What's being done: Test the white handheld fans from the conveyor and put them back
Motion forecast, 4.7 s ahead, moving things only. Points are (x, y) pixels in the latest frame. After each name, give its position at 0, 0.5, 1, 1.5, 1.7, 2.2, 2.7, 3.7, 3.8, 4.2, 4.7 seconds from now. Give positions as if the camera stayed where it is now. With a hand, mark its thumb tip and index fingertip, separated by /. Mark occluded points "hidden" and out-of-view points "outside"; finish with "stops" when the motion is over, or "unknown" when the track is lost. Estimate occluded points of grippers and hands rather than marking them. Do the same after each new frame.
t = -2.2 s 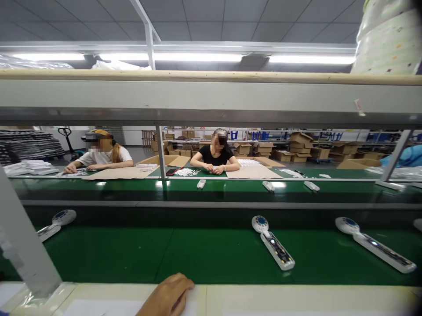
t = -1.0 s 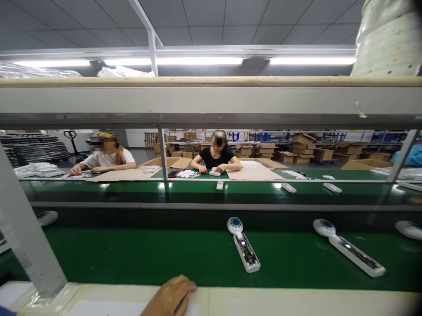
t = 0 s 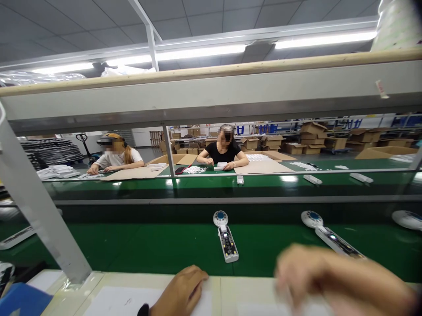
white handheld fan: (226, 237) (226, 237) (203, 243) (210, 276) (209, 269) (210, 267) (212, 267) (216, 267) stops
white handheld fan: (331, 237) (315, 238) (297, 235) (240, 264) stops
left hand: (200, 285)/(211, 282) (202, 279)/(209, 265) (217, 237)/(207, 231) (221, 265)/(218, 257) (219, 270)/(217, 255) (223, 270)/(218, 256) (224, 271)/(221, 255) (225, 280)/(220, 255) stops

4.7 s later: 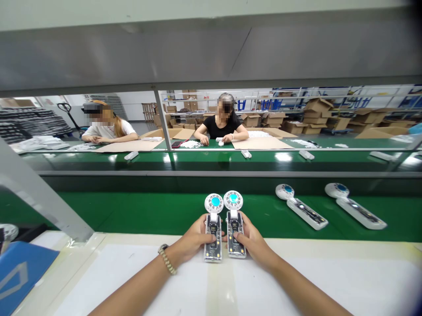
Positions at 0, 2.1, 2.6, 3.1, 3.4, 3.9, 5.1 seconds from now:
white handheld fan: (213, 229) (67, 187) stops
white handheld fan: (235, 226) (77, 198) stops
white handheld fan: (302, 207) (302, 207) (235, 206) (222, 204) (215, 221) (215, 227) (215, 227)
white handheld fan: (355, 206) (355, 206) (322, 212) (315, 237) (264, 236) (234, 225) (238, 226)
right hand: (233, 231)/(234, 211) (313, 207)/(315, 197) (279, 203)/(285, 203) (261, 213)/(260, 207) (247, 224)/(246, 211) (237, 225)/(240, 211) (237, 225)/(240, 210)

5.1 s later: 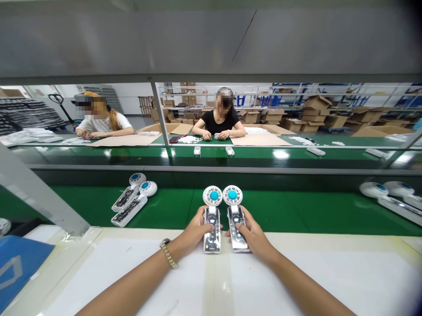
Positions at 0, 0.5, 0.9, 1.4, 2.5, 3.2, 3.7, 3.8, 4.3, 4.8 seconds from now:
white handheld fan: (212, 221) (213, 220) (214, 220) (214, 221) (187, 201) (76, 196) stops
white handheld fan: (236, 220) (236, 221) (237, 220) (238, 221) (248, 201) (234, 201) (222, 199) (219, 199) (199, 198) (156, 199)
left hand: (217, 227)/(214, 210) (218, 230)/(214, 210) (219, 231)/(215, 212) (219, 231)/(216, 210) (200, 208)/(195, 191) (212, 225)/(221, 214) (214, 232)/(228, 220) (213, 226)/(224, 216) (202, 214)/(206, 214) (203, 216)/(209, 204)
right hand: (234, 220)/(237, 205) (233, 225)/(234, 206) (234, 225)/(233, 207) (234, 226)/(233, 207) (252, 205)/(247, 200) (243, 213)/(236, 213) (239, 217)/(230, 214) (239, 216)/(231, 214) (239, 215)/(232, 213) (247, 215)/(241, 221)

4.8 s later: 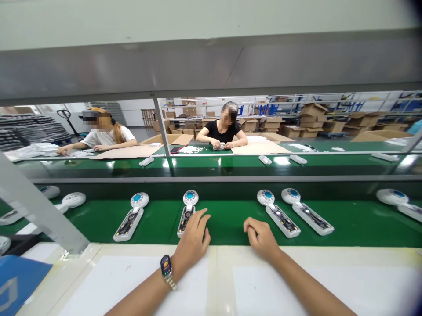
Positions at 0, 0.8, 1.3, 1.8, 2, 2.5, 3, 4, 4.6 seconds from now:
white handheld fan: (278, 214) (278, 214) (278, 214) (278, 214) (278, 214) (278, 214) (200, 214) (204, 228) (209, 235)
white handheld fan: (307, 212) (307, 212) (307, 212) (307, 212) (307, 212) (241, 211) (242, 206) (238, 225) (232, 233)
left hand: (205, 229)/(211, 217) (211, 233)/(219, 214) (214, 235)/(216, 213) (213, 233)/(212, 215) (213, 232)/(217, 216) (210, 226)/(206, 224) (208, 228)/(208, 215) (214, 229)/(211, 224) (215, 236)/(211, 221)
right hand: (250, 228)/(245, 234) (249, 231)/(243, 240) (248, 232)/(242, 241) (248, 231)/(243, 241) (248, 231)/(242, 240) (244, 219)/(248, 217) (249, 211)/(246, 210) (238, 225)/(233, 222) (231, 231)/(230, 217)

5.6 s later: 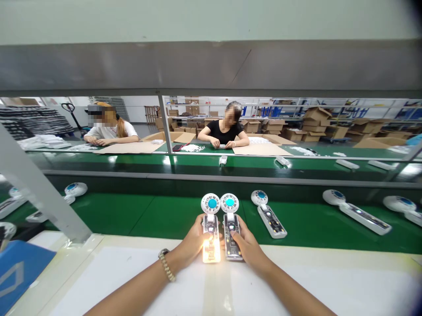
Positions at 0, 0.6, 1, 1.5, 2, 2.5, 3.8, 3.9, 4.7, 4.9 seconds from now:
white handheld fan: (211, 229) (211, 229) (211, 230) (210, 234) (210, 234) (190, 239) (29, 204) stops
white handheld fan: (232, 228) (232, 228) (231, 229) (231, 230) (231, 229) (252, 241) (220, 214) stops
white handheld fan: (268, 215) (268, 215) (268, 215) (268, 215) (268, 215) (268, 215) (186, 205) (189, 211) (209, 233) (209, 232)
white handheld fan: (357, 212) (357, 212) (357, 212) (357, 212) (357, 212) (357, 212) (256, 214) (249, 218) (231, 234) (231, 234)
left hand: (218, 233)/(213, 218) (216, 235)/(212, 218) (217, 239)/(213, 217) (218, 242)/(214, 219) (218, 243)/(215, 218) (185, 202)/(201, 222) (190, 208)/(189, 205) (196, 217)/(195, 209) (215, 240)/(214, 223) (215, 238)/(214, 221)
right hand: (231, 228)/(230, 214) (230, 229)/(230, 214) (229, 234)/(232, 212) (230, 237)/(232, 213) (230, 236)/(232, 213) (258, 210)/(244, 226) (252, 213)/(250, 212) (244, 219)/(245, 213) (230, 234)/(230, 220) (230, 234)/(229, 220)

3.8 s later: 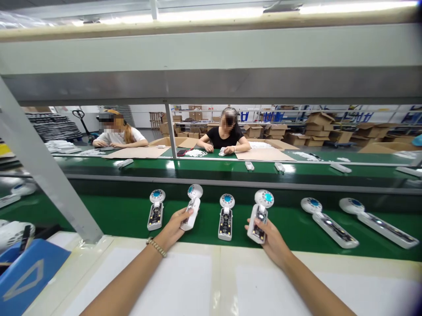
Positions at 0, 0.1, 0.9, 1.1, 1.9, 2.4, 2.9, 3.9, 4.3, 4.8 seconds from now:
white handheld fan: (192, 208) (196, 214) (215, 235) (216, 234) (216, 234) (217, 235) (217, 234) (205, 242) (185, 209) (144, 219)
white handheld fan: (260, 217) (254, 220) (237, 235) (237, 235) (237, 235) (237, 235) (237, 235) (252, 242) (241, 217) (222, 220)
white handheld fan: (329, 223) (329, 223) (329, 223) (329, 223) (329, 223) (329, 223) (329, 223) (329, 223) (329, 223) (204, 214)
white handheld fan: (378, 222) (378, 222) (378, 222) (378, 222) (378, 222) (378, 222) (378, 222) (378, 222) (378, 222) (251, 213)
left hand: (196, 212)/(194, 209) (202, 220)/(201, 213) (221, 243)/(219, 226) (221, 240)/(219, 224) (221, 241)/(219, 225) (221, 247)/(219, 225) (220, 248)/(219, 226) (202, 212)/(211, 228) (190, 210)/(178, 202) (206, 220)/(203, 215)
right hand: (256, 218)/(254, 216) (249, 223)/(249, 218) (235, 237)/(235, 224) (235, 237)/(234, 224) (235, 236)/(234, 224) (234, 241)/(233, 223) (235, 242)/(234, 223) (255, 218)/(241, 233) (239, 219)/(240, 208) (248, 221)/(252, 221)

